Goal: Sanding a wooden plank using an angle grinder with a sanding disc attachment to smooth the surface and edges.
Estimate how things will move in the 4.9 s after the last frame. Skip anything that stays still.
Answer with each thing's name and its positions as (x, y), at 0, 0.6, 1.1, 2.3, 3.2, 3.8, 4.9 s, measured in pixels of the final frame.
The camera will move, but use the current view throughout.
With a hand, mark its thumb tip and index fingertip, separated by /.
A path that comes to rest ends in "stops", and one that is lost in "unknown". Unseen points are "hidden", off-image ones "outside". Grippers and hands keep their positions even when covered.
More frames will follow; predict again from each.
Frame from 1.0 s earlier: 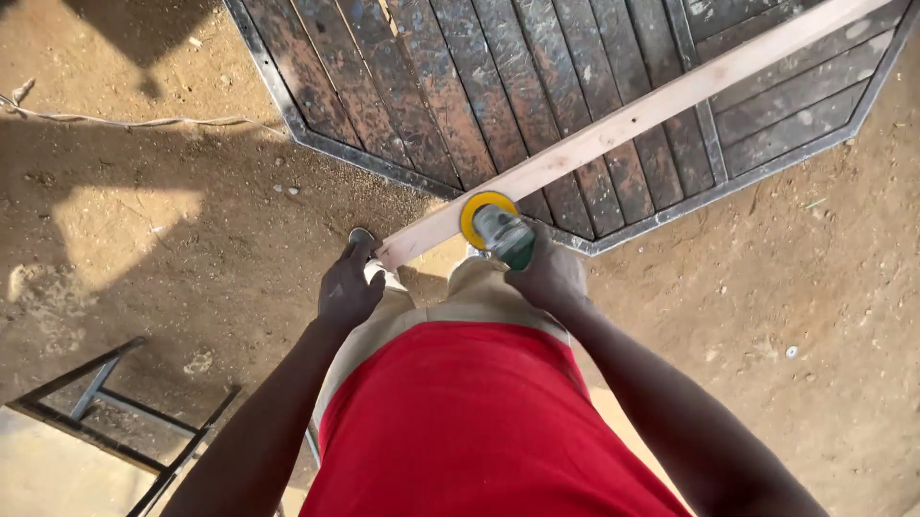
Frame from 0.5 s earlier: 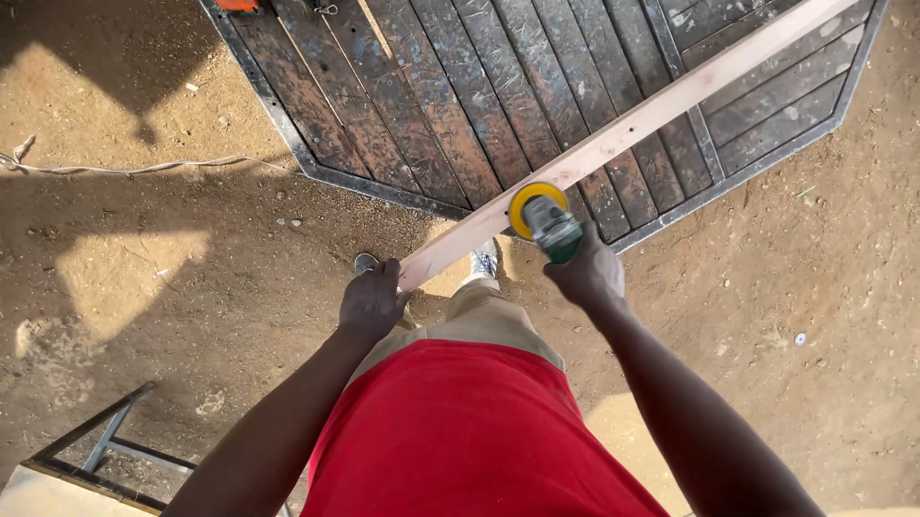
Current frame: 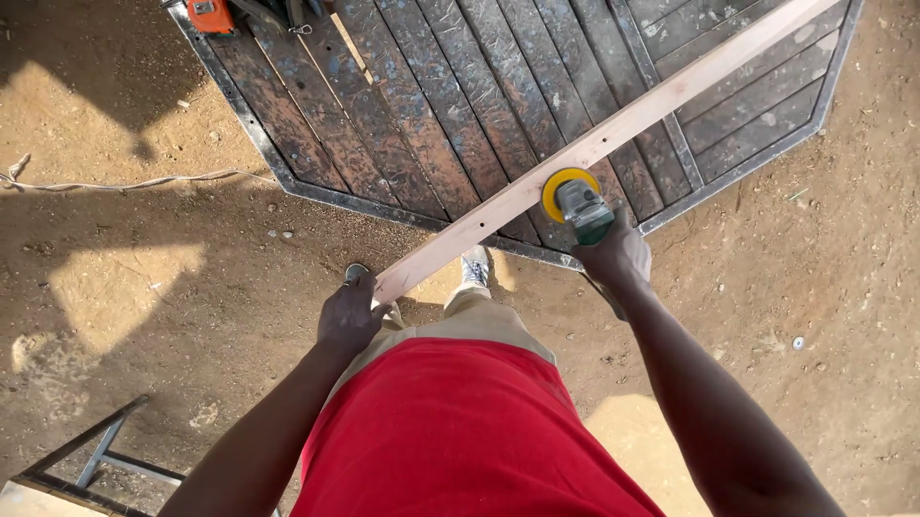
green angle grinder with yellow sanding disc: (584, 210) (515, 242) (492, 261) (666, 150) (639, 172) (620, 184) (573, 190)
long pale wooden plank: (604, 138) (611, 131) (603, 138) (611, 135) (624, 126) (606, 139) (630, 125)
right hand: (571, 254)/(603, 224) (522, 286)/(540, 253) (511, 297)/(522, 264) (648, 194)/(681, 171) (618, 220)/(644, 201) (596, 230)/(620, 213) (560, 234)/(575, 220)

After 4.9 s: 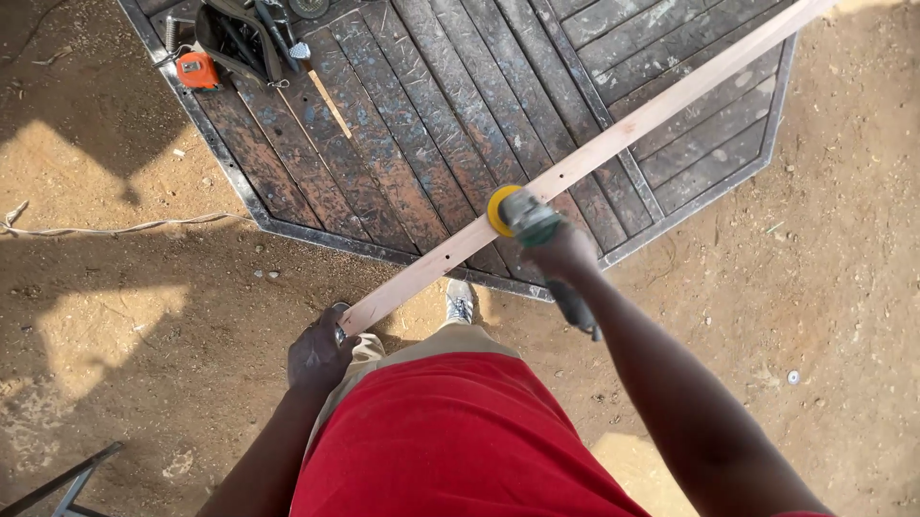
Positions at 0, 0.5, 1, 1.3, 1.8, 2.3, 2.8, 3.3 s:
green angle grinder with yellow sanding disc: (532, 223) (556, 207) (416, 322) (469, 274) (452, 306) (408, 338) (530, 231) (505, 261)
long pale wooden plank: (582, 162) (577, 162) (528, 189) (480, 221) (487, 227) (503, 216) stops
right hand: (521, 264)/(536, 251) (540, 252)/(560, 238) (413, 365)/(441, 326) (440, 318)/(474, 302) (429, 348)/(465, 323) (404, 374)/(433, 343) (506, 277)/(530, 261) (482, 304)/(517, 286)

